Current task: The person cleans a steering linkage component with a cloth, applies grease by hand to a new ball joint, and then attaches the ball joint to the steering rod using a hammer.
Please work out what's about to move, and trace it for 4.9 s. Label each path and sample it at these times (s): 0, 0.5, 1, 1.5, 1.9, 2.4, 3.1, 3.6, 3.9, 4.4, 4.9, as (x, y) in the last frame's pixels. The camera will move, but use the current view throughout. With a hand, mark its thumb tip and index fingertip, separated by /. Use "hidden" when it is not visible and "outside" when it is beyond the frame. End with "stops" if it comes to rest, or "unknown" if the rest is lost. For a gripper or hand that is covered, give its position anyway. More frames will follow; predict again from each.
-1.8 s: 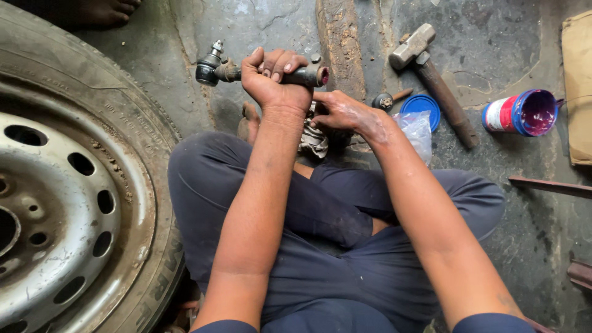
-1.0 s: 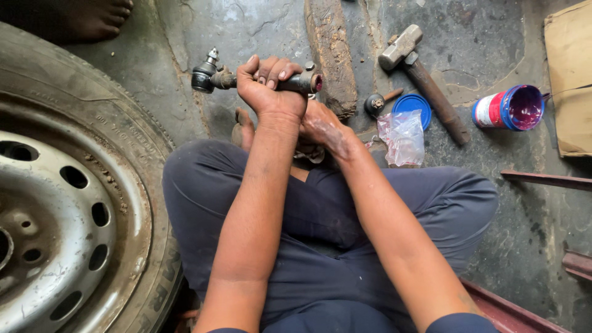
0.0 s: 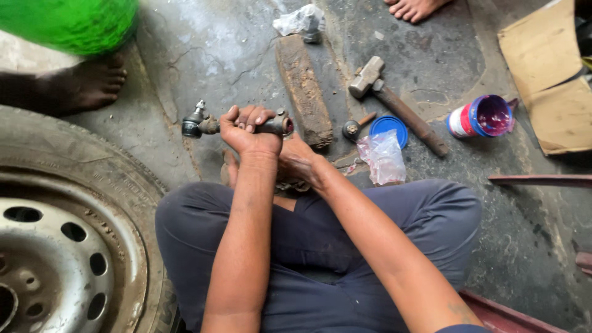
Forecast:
steering tie rod with ball end: (239, 125) (236, 126) (227, 113) (227, 111) (223, 120) stops
printed plastic parts packet: (301, 23) (301, 23) (301, 23) (301, 23) (301, 23) (315, 10) (318, 10) (329, 141) (321, 139) (317, 131) (334, 140)
left hand: (233, 108)/(237, 126) (233, 108)/(237, 125) (216, 100)/(240, 107) (239, 94)/(252, 104) (236, 114)/(247, 122) (311, 33)/(304, 10) (318, 24)/(314, 1) (330, 145)/(317, 122) (302, 137)/(289, 125) (302, 133)/(288, 119) (328, 151)/(320, 132)
right hand: (264, 158)/(263, 156) (311, 190)/(284, 176) (370, 164)/(366, 145) (371, 167)/(364, 149) (381, 166)/(375, 146) (392, 156)/(384, 135) (382, 150)/(374, 131) (339, 139)/(337, 118) (339, 143)/(353, 92) (332, 138)/(340, 99) (346, 135)/(351, 109)

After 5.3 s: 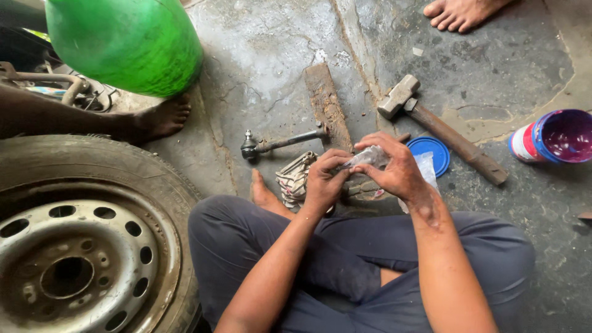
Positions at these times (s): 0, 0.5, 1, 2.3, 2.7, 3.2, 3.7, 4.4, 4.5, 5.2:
printed plastic parts packet: (364, 160) (363, 169) (361, 159) (355, 176) (354, 172) (326, 148) (352, 163) (361, 171) (364, 172) (374, 165)
left hand: (352, 172)/(352, 164) (370, 189)/(362, 164) (349, 162)/(342, 150) (348, 170)/(342, 161) (352, 170)/(347, 160) (307, 145)/(305, 143) (336, 158)/(336, 161) (354, 174)/(352, 167) (350, 175)/(351, 168) (367, 182)/(358, 161)
right hand: (356, 171)/(358, 143) (371, 153)/(377, 144) (407, 185)/(379, 165) (372, 173)/(375, 163) (374, 158)/(377, 154) (396, 144)/(404, 126) (384, 149)/(385, 138) (375, 163)/(377, 159) (367, 181)/(374, 162) (417, 186)/(412, 160)

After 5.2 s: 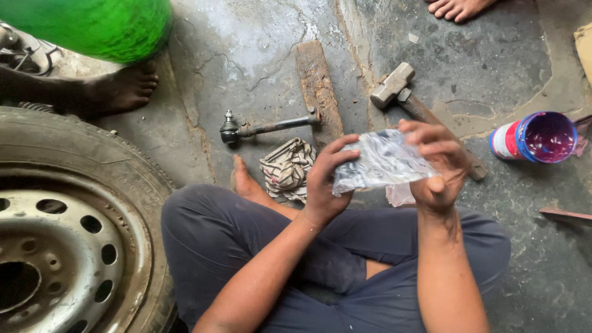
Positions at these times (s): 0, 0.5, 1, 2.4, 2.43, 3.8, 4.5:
printed plastic parts packet: (381, 161) (369, 154) (366, 156) (365, 180) (365, 180) (338, 286) (401, 307)
left hand: (365, 176)/(360, 153) (350, 176)/(330, 139) (355, 166)/(343, 132) (359, 179)/(358, 153) (359, 178)/(357, 155) (345, 288)/(357, 302) (332, 253)/(340, 253)
right hand: (429, 188)/(422, 158) (373, 182)/(391, 126) (381, 159)/(416, 111) (367, 177)/(368, 151) (369, 174)/(372, 154) (395, 206)/(393, 201) (376, 191)/(387, 190)

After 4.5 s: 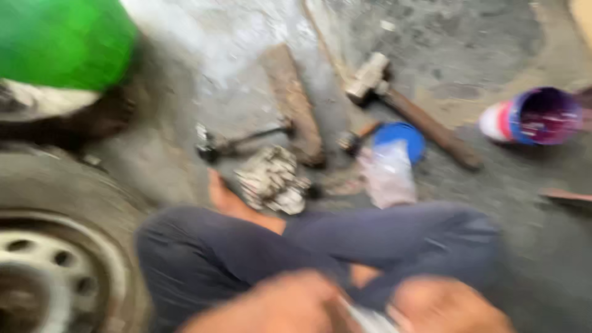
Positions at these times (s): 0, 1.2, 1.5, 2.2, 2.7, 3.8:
printed plastic parts packet: (370, 319) (316, 166) (322, 187) (327, 191) (321, 269) (314, 181)
left hand: (301, 262)/(310, 260) (306, 180)/(301, 160) (332, 222)/(320, 181) (316, 222)/(317, 205) (297, 310)/(297, 283) (317, 219)/(317, 211)
right hand: (339, 198)/(349, 197) (309, 199)/(313, 174) (333, 196)/(329, 189) (337, 219)/(332, 211) (331, 323)/(349, 312) (331, 206)/(327, 196)

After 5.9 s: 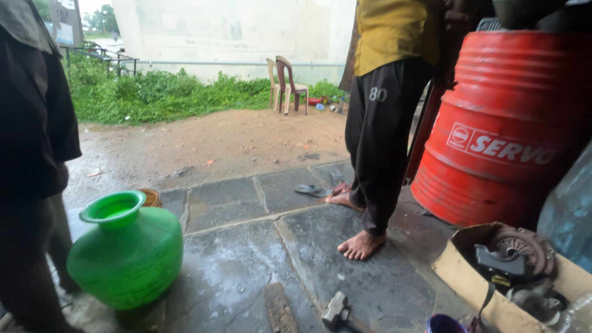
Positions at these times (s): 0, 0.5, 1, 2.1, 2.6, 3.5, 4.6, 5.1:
printed plastic parts packet: hidden outside (285, 318) (273, 298) (233, 198) hidden hidden hidden
new ball joint with yellow mark: hidden hidden hidden (341, 312) (352, 301) (411, 306) (385, 298) (390, 299)
grease-stained clear plastic bag: (330, 331) (330, 331) (330, 331) (330, 331) (330, 331) (351, 315) hidden hidden
left hand: (324, 319)/(325, 315) (291, 299)/(290, 299) (257, 311)/(258, 314) (253, 310)/(249, 304) (221, 231)/(218, 233) (328, 325)/(338, 314) outside outside

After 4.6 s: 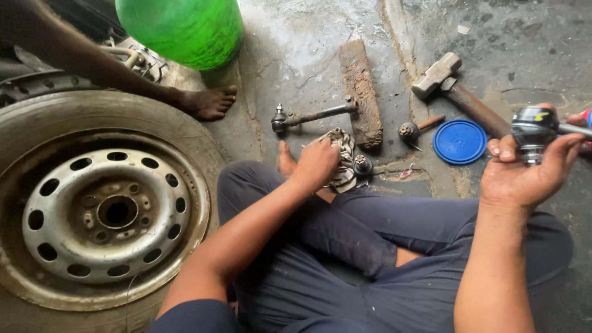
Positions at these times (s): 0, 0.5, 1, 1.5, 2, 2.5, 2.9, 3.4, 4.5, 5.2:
new ball joint with yellow mark: (542, 128) (553, 132) (565, 134) (569, 140) outside outside (578, 122) (481, 146) (382, 179) hidden
striped cloth rag: (339, 157) (339, 157) (339, 157) (339, 157) (339, 157) (339, 157) (346, 154) (329, 172) (384, 172) (367, 166)
left hand: (331, 162)/(332, 153) (328, 182)/(326, 176) (327, 185)/(327, 182) (329, 182)/(331, 173) (362, 175)/(368, 165) (428, 154)/(436, 148) (338, 167)/(347, 135) (312, 154)/(313, 144) (380, 158)/(387, 149) (359, 144)/(376, 137)
right hand: (577, 147)/(568, 127) (590, 150)/(578, 132) outside/(587, 135) outside outside outside outside (522, 153)/(489, 126) (410, 171)/(406, 136) (380, 179)/(364, 154)

